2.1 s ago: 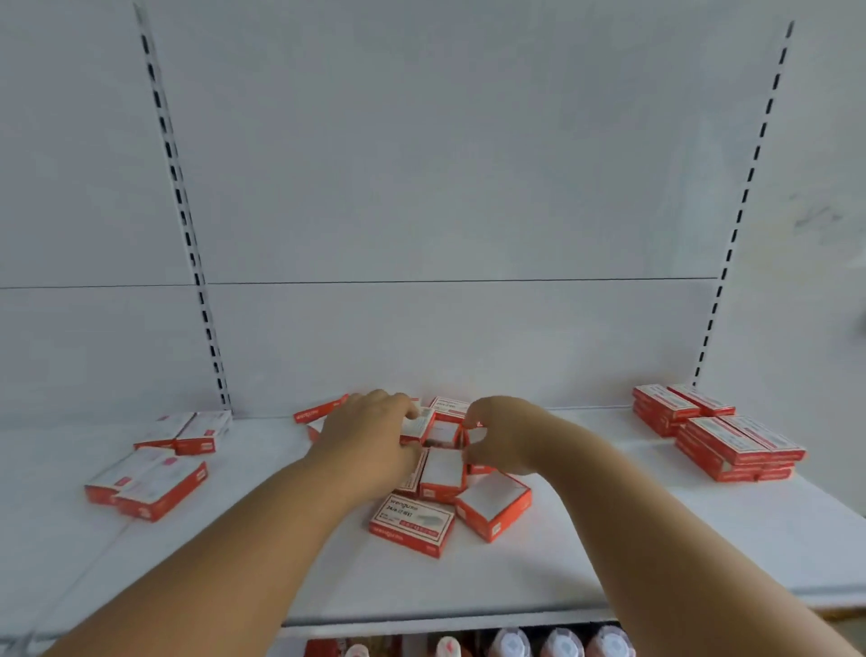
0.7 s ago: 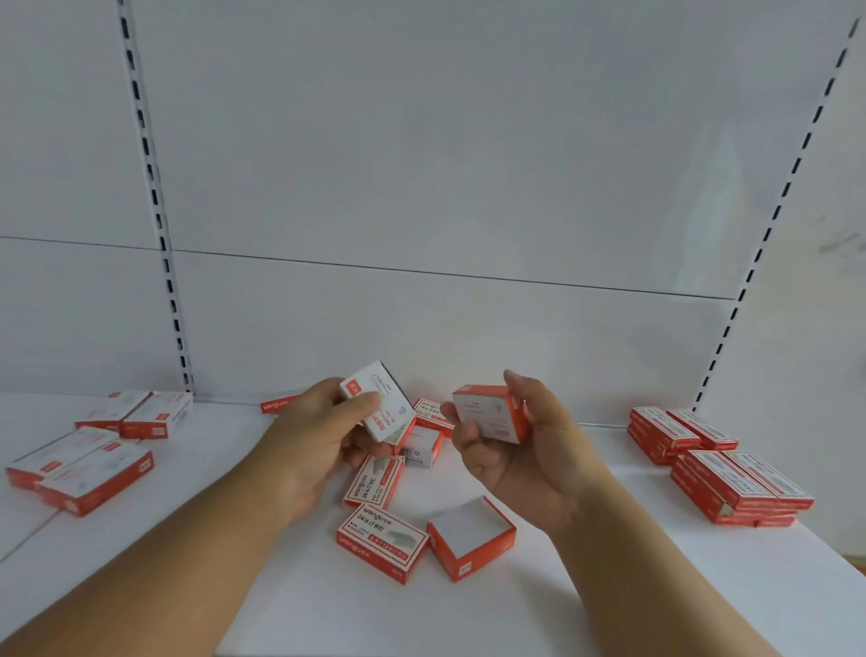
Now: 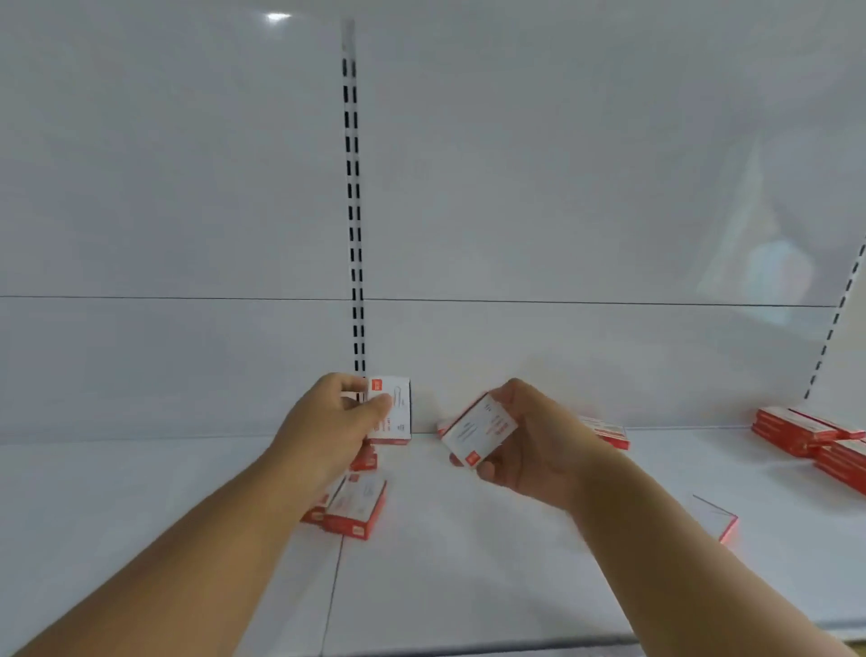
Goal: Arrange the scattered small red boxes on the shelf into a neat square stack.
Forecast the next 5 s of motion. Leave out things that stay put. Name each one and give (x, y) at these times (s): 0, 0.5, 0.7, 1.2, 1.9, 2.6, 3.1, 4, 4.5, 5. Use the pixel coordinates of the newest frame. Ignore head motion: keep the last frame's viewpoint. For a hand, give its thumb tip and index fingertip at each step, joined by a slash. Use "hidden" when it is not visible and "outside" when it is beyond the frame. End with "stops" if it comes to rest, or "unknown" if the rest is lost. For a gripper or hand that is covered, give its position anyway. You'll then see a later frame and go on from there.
red and white box with small red logo: (388, 409) (321, 433) (318, 437) (315, 437) stops
red and white box with small red logo: (479, 429) (356, 427) stops
small red staple box: hidden hidden hidden hidden hidden (559, 382) (773, 406) (822, 397) (801, 414) (800, 413)
small red staple box: hidden hidden hidden hidden hidden (622, 389) outside outside (830, 413) (830, 412)
left hand: (381, 390)/(374, 388) (314, 406)/(304, 416) (314, 413)/(288, 424) (361, 415)/(347, 416) (448, 426)/(453, 422) (553, 399)/(561, 388) (769, 395)/(777, 399) (823, 394)/(827, 391) (807, 406)/(783, 407) (733, 419)/(712, 397)
right hand: (483, 401)/(461, 414) (358, 411)/(368, 406) (356, 415)/(380, 408) (450, 389)/(454, 384) (509, 450)/(512, 423) (609, 399)/(595, 385) outside/(836, 408) outside/(860, 385) (804, 393)/(841, 408) (752, 371)/(782, 388)

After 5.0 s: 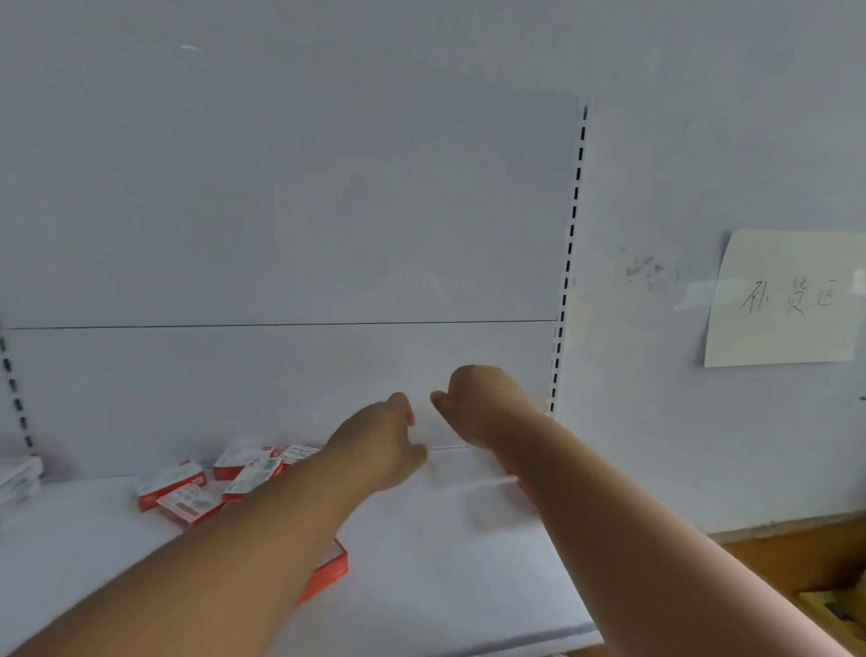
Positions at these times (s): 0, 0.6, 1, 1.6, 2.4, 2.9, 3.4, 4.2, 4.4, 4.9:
small red staple box: (254, 477) (258, 481) (247, 458) (340, 401) (541, 451) (545, 462) stops
small red staple box: (300, 454) (301, 456) (333, 420) (419, 366) (579, 460) stops
small red staple box: (222, 533) (222, 533) (222, 533) (222, 533) (222, 533) (222, 533) (222, 533) (239, 511) (241, 515) (381, 431)
small red staple box: (207, 588) (207, 588) (207, 588) (207, 588) (207, 588) (207, 588) (207, 588) (292, 463) (331, 447) (436, 410)
left hand: (420, 441)/(407, 419) (255, 472)/(266, 447) (247, 440)/(246, 425) (354, 434)/(352, 395) (579, 456)/(532, 426) (507, 454)/(501, 440) (235, 506)/(245, 484) (234, 511)/(225, 520) (230, 523)/(223, 498) (377, 431)/(374, 419)
right hand: (438, 390)/(461, 406) (300, 467)/(315, 446) (327, 442)/(322, 431) (428, 369)/(407, 372) (572, 436)/(585, 451) (519, 408)/(528, 413) (281, 474)/(289, 462) (270, 489)/(300, 455) (332, 465)/(331, 434) (436, 408)/(425, 417)

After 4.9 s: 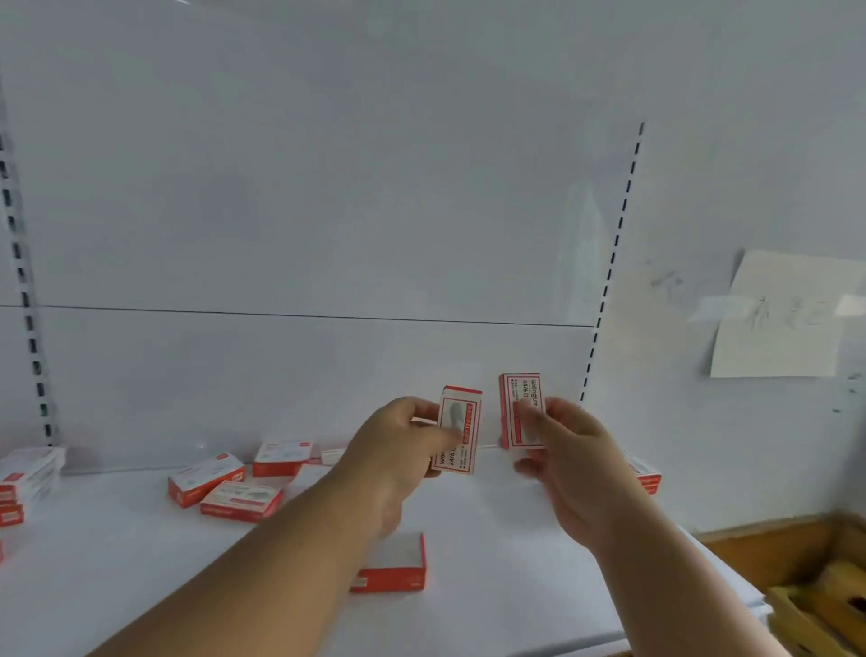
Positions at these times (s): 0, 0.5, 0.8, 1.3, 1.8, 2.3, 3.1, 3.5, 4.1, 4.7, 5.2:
small red staple box: (457, 429) (556, 402) (567, 414) (559, 420) stops
small red staple box: (521, 410) (602, 403) (590, 417) stops
red and white box with small red logo: (327, 483) (327, 483) (327, 483) (327, 483) (330, 484) (333, 484) (229, 457) outside outside outside outside
red and white box with small red logo: (391, 562) (391, 562) (391, 562) (391, 562) (391, 562) (381, 508) (294, 448) outside outside stops
small red staple box: (242, 500) (242, 500) (242, 500) (242, 500) (242, 500) (242, 500) (242, 500) (242, 500) (262, 493) (282, 487) (272, 444)
left hand: (455, 430)/(450, 417) (556, 403)/(549, 381) (562, 411)/(565, 396) (558, 405)/(545, 398) (360, 452)/(377, 445) (329, 489)/(333, 458) (215, 460)/(218, 432) outside outside (234, 491)/(257, 463) (263, 459)/(273, 438)
right hand: (517, 409)/(506, 417) (605, 403)/(602, 399) (593, 406)/(592, 414) (589, 387)/(586, 394) (419, 417)/(397, 415) (370, 509)/(387, 499) (301, 456)/(281, 445) outside (79, 477)/(86, 481) (271, 501)/(283, 480) (333, 482)/(337, 439)

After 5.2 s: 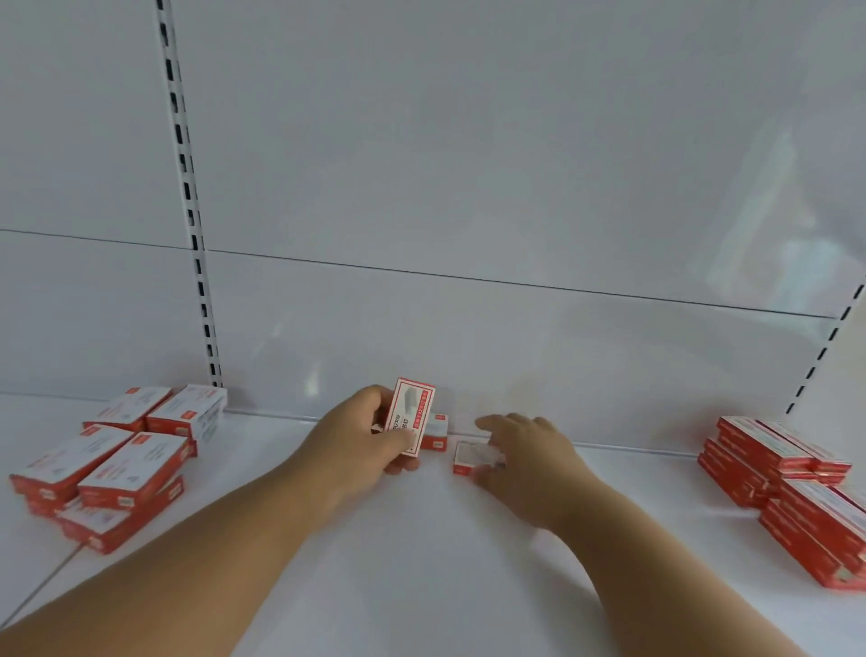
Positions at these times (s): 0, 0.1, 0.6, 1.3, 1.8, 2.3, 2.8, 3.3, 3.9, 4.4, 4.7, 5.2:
small red staple box: (409, 416) (412, 413) (430, 412) (839, 504) (854, 500) hidden hidden hidden hidden hidden hidden outside
small red staple box: (475, 458) (481, 454) (497, 407) outside outside hidden hidden hidden hidden hidden hidden outside
red and white box with small red logo: (348, 439) (348, 439) (348, 439) (348, 439) (348, 439) (348, 439) (365, 435) (273, 376) (74, 393) (38, 402) hidden hidden
red and white box with small red logo: (434, 431) (434, 431) (434, 431) (434, 431) (434, 431) (434, 431) (414, 428) (345, 382) (135, 399) hidden hidden hidden
left hand: (403, 434)/(412, 412) (408, 430)/(418, 406) (428, 425)/(432, 408) (827, 517)/(821, 459) (863, 499)/(838, 492) (634, 463)/(633, 462) (353, 439)/(349, 409) (263, 399)/(269, 343) (127, 374)/(101, 397) (238, 379)/(248, 384) (589, 485)/(591, 488) outside/(791, 485)
right hand: (469, 466)/(471, 417) (467, 468)/(475, 438) (496, 424)/(481, 402) outside outside (690, 404)/(715, 424) (426, 423)/(430, 410) (337, 394)/(370, 388) (156, 367)/(178, 411) (281, 340)/(306, 324) (639, 465)/(653, 445) outside

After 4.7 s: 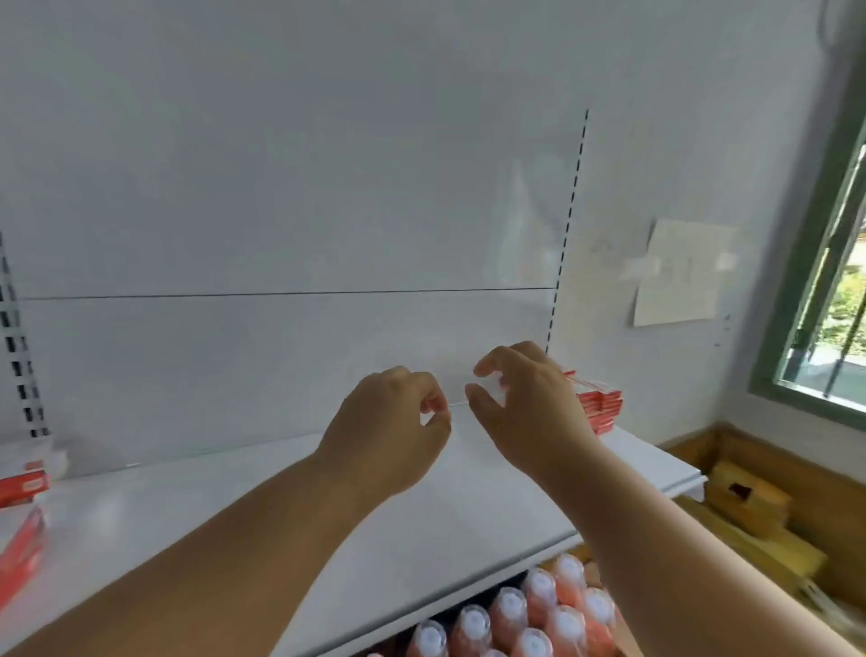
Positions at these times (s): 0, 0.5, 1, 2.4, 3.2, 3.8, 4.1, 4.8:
small red staple box: hidden (584, 385) (578, 381) (545, 460) (541, 500) (547, 503) stops
small red staple box: hidden (601, 383) (590, 386) (577, 448) (549, 487) (557, 493) (556, 490) (551, 496)
left hand: (444, 405)/(445, 408) (580, 364)/(552, 387) (565, 381)/(563, 396) (546, 477)/(532, 445) (554, 508)/(535, 484) (567, 507)/(539, 481) (569, 509)/(537, 480) (587, 391)/(576, 393)
right hand: (468, 385)/(473, 372) (611, 377)/(606, 368) (604, 381)/(596, 374) (578, 453)/(578, 434) (569, 497)/(544, 466) (575, 507)/(554, 475) (579, 506)/(554, 466) (595, 389)/(595, 387)

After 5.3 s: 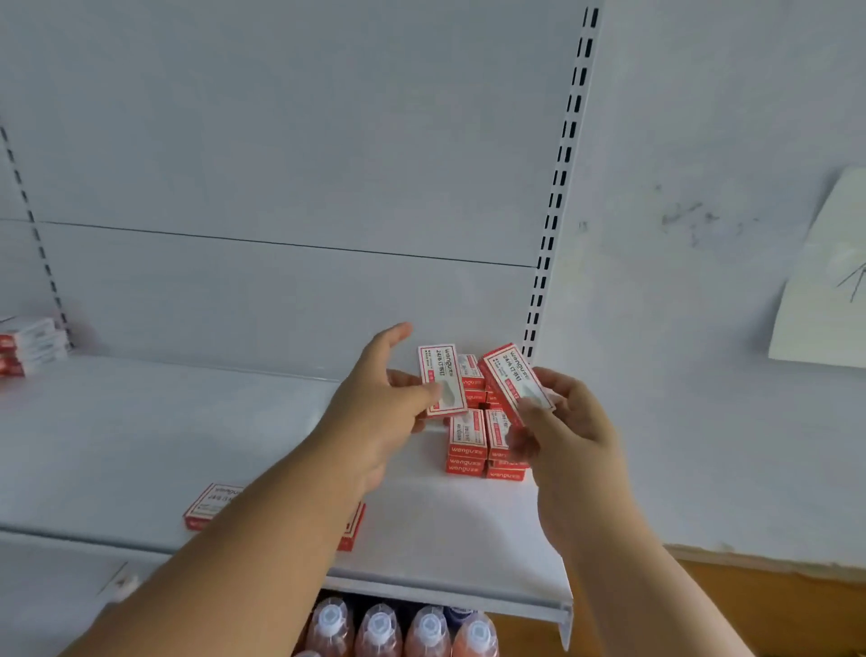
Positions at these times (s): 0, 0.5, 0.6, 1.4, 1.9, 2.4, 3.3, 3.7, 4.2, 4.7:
small red staple box: (441, 378) (268, 409) (238, 413) (268, 470) (264, 470) (262, 470) stops
small red staple box: (516, 382) (370, 420) (351, 442) (329, 476) (325, 476) (336, 478) stops
small red staple box: (467, 432) (467, 432) (467, 432) (467, 432) (467, 432) (461, 416) (450, 386) (357, 373) (282, 419) (303, 445)
small red staple box: (503, 435) (503, 435) (503, 435) (503, 435) (503, 435) (508, 420) (516, 393) (437, 374) (355, 432) (351, 450)
left hand: (443, 384)/(418, 326) (272, 416)/(276, 377) (241, 415)/(243, 390) (285, 457)/(275, 465) (291, 453)/(290, 457) (324, 439)/(339, 433) (435, 392)/(439, 391) (334, 370)/(353, 357) (264, 403)/(279, 405) (275, 418)/(295, 433)
right hand: (523, 403)/(521, 379) (390, 424)/(381, 407) (374, 435)/(364, 423) (357, 465)/(349, 476) (343, 457)/(336, 454) (425, 426)/(423, 435) (525, 403)/(514, 397) (447, 388)/(440, 372) (376, 414)/(355, 415) (370, 435)/(350, 439)

